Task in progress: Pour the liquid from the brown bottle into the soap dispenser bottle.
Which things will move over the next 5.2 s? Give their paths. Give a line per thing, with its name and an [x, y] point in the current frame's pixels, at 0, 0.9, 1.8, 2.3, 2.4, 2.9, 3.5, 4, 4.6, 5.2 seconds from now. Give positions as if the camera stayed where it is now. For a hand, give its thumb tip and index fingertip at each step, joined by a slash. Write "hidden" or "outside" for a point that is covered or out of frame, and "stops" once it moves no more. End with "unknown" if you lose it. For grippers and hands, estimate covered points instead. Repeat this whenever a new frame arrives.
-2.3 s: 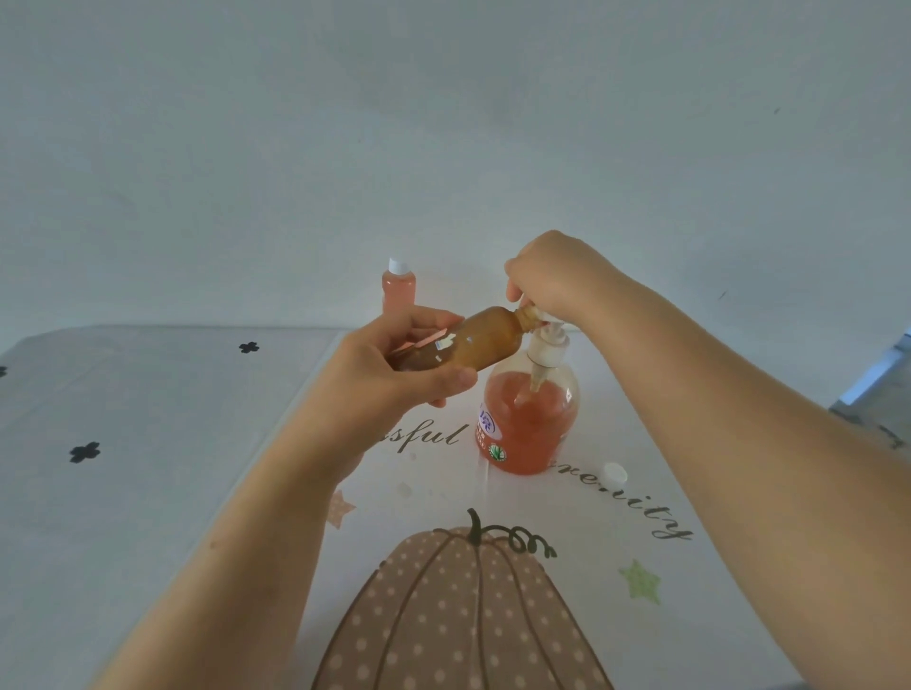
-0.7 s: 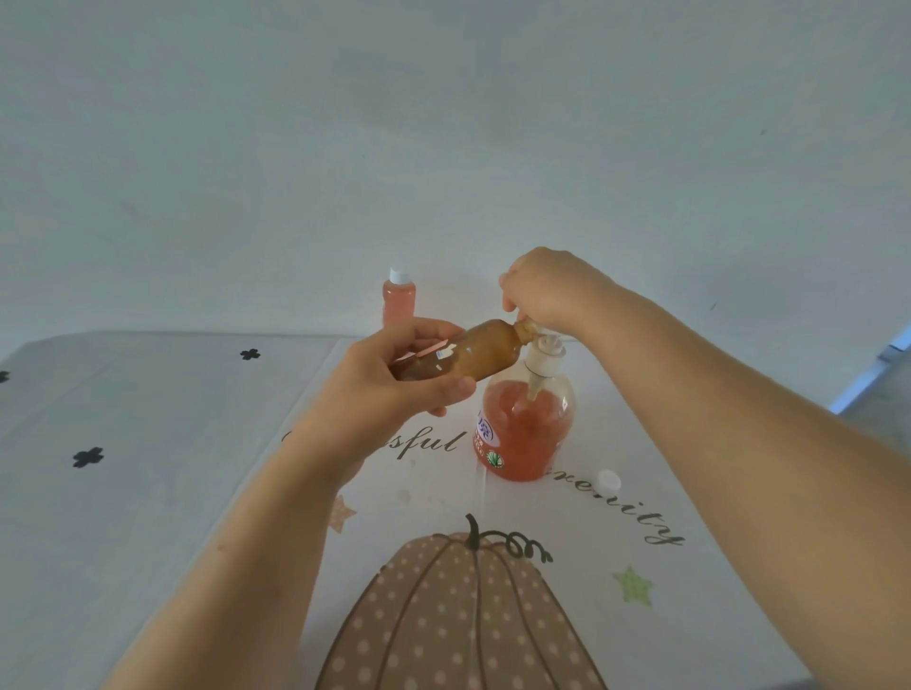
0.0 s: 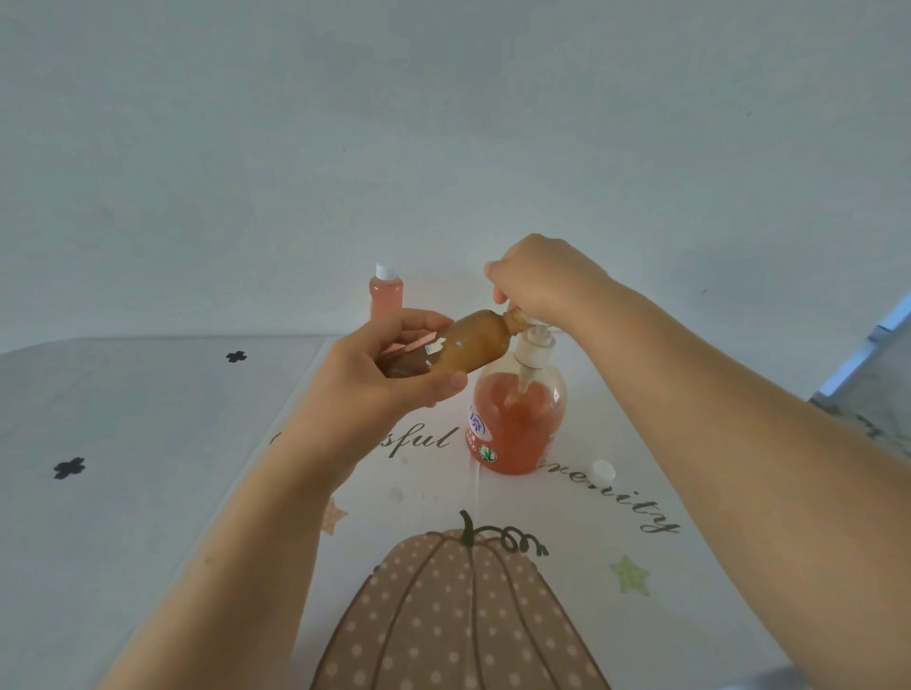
left hand: [462, 384]/[456, 326] [458, 389]/[454, 333] [461, 387]/[457, 333] [457, 392]/[454, 340] [458, 394]/[453, 343] [460, 387]/[457, 334] [457, 392]/[453, 340] [463, 385]/[461, 332] [458, 390]/[456, 342] [441, 393]/[455, 347]
right hand: [503, 275]/[497, 298] [505, 281]/[498, 301] [501, 280]/[495, 301] [496, 303]/[489, 308] [492, 303]/[491, 308] [491, 284]/[495, 297] [487, 285]/[495, 312] [489, 254]/[486, 288] [497, 296]/[487, 314] [500, 287]/[488, 304]

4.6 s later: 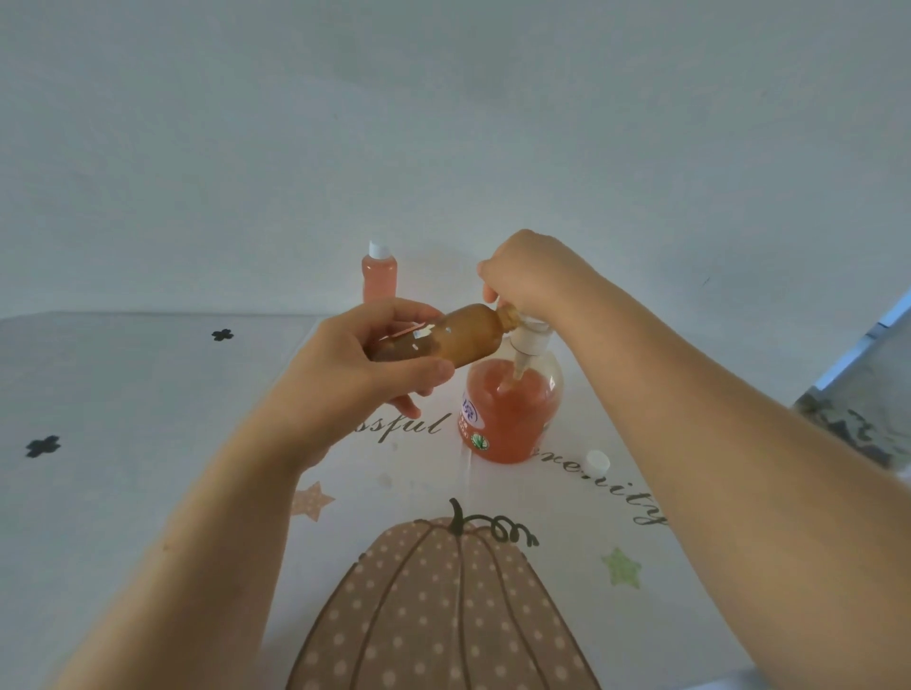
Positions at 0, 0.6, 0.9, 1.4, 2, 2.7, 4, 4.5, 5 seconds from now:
left hand: [449, 376]/[448, 326] [431, 379]/[448, 330] [429, 383]/[445, 336] [447, 368]/[448, 323] stops
right hand: [494, 279]/[483, 297] [497, 269]/[484, 287] [493, 278]/[480, 296] [493, 256]/[492, 280] [485, 242]/[492, 288] [480, 253]/[485, 294] [490, 249]/[494, 283] [490, 266]/[492, 294] [495, 245]/[495, 271]

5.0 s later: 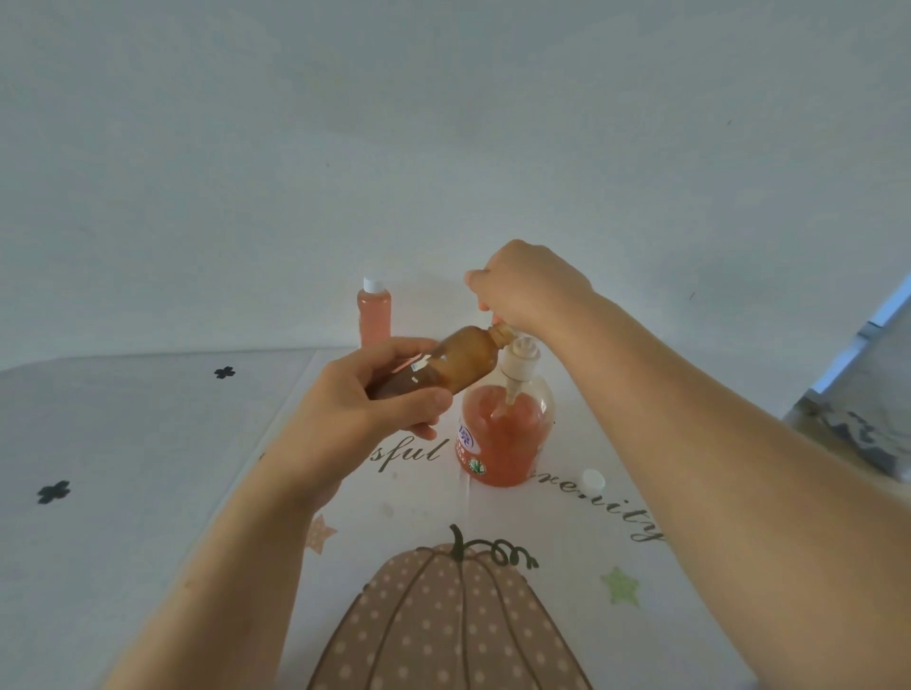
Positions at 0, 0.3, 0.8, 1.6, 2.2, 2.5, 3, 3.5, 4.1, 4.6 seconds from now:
right hand: [483, 276]/[485, 301] [488, 288]/[486, 313] [492, 309]/[484, 327] [481, 294]/[481, 326] [477, 265]/[485, 305] [480, 284]/[484, 321] [480, 280]/[485, 312] [479, 300]/[483, 321] [493, 292]/[485, 311] [496, 296]/[487, 312]

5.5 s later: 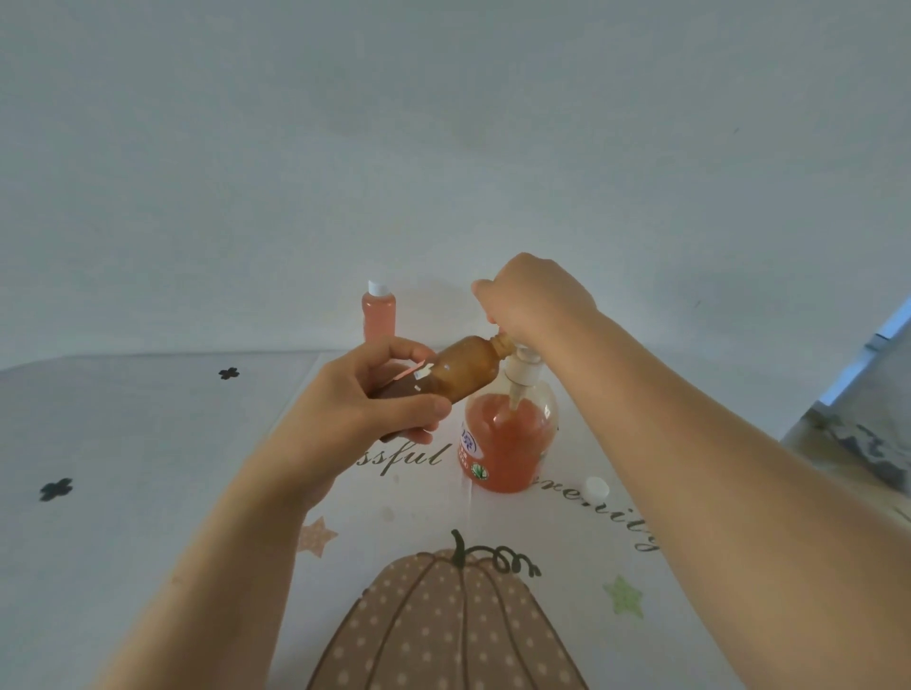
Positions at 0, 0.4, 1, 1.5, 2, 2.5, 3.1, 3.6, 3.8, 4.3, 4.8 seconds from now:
left hand: [447, 411]/[440, 367] [448, 408]/[440, 364] [454, 414]/[442, 369] [457, 426]/[442, 375] [457, 418]/[443, 370] [447, 416]/[441, 372] [447, 404]/[441, 362] [443, 415]/[436, 370] [448, 409]/[440, 364] stops
right hand: [495, 290]/[498, 316] [494, 301]/[488, 313] [494, 299]/[490, 314] [493, 308]/[490, 324] [493, 287]/[492, 310] [483, 292]/[488, 325] [488, 277]/[494, 310] [478, 290]/[489, 326] [483, 283]/[490, 317] [486, 289]/[491, 321] [490, 278]/[495, 314]

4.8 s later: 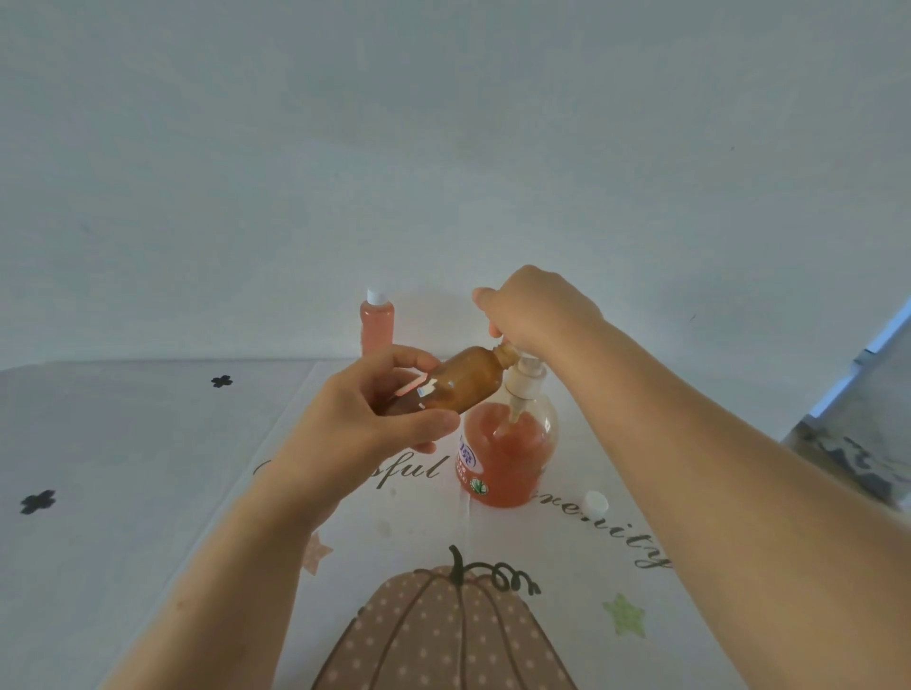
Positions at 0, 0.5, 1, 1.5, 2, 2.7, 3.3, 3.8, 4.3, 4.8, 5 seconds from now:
right hand: [491, 289]/[496, 325] [488, 299]/[492, 336] [490, 285]/[496, 322] [489, 303]/[491, 330] [492, 300]/[494, 324] [494, 303]/[492, 331] [495, 286]/[499, 320] [482, 304]/[485, 337] [481, 291]/[486, 321] [484, 306]/[485, 337] [485, 300]/[487, 330]

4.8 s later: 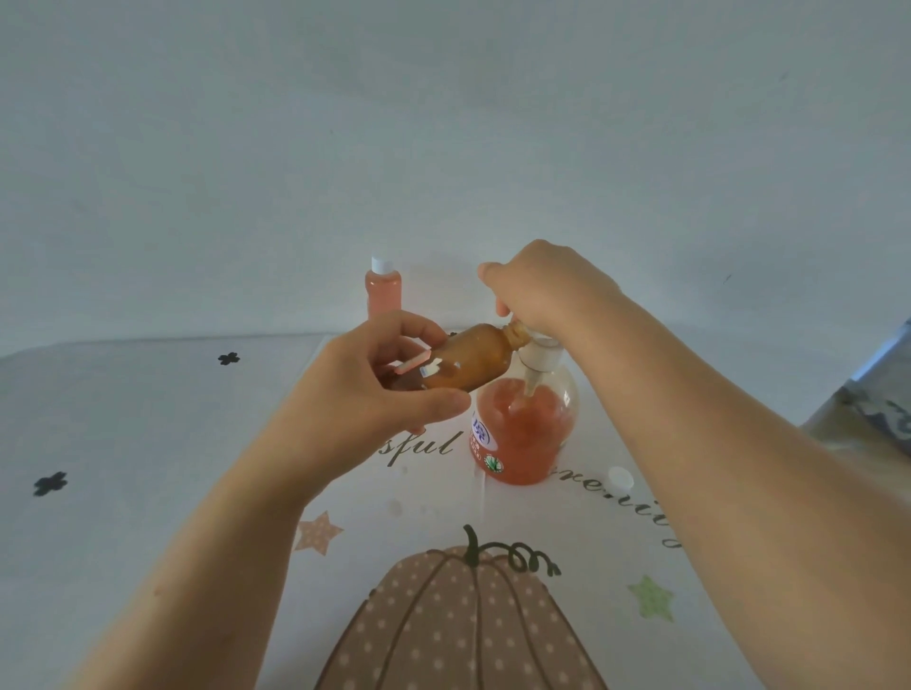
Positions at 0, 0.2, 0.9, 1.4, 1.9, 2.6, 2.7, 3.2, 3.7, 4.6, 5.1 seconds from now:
right hand: [496, 271]/[499, 305] [497, 264]/[501, 298] [502, 269]/[504, 305] [508, 260]/[508, 292] [501, 262]/[502, 300] [497, 247]/[506, 295] [495, 253]/[506, 300] [506, 238]/[514, 285] [510, 284]/[505, 309] [516, 292]/[500, 309] [514, 275]/[505, 296]

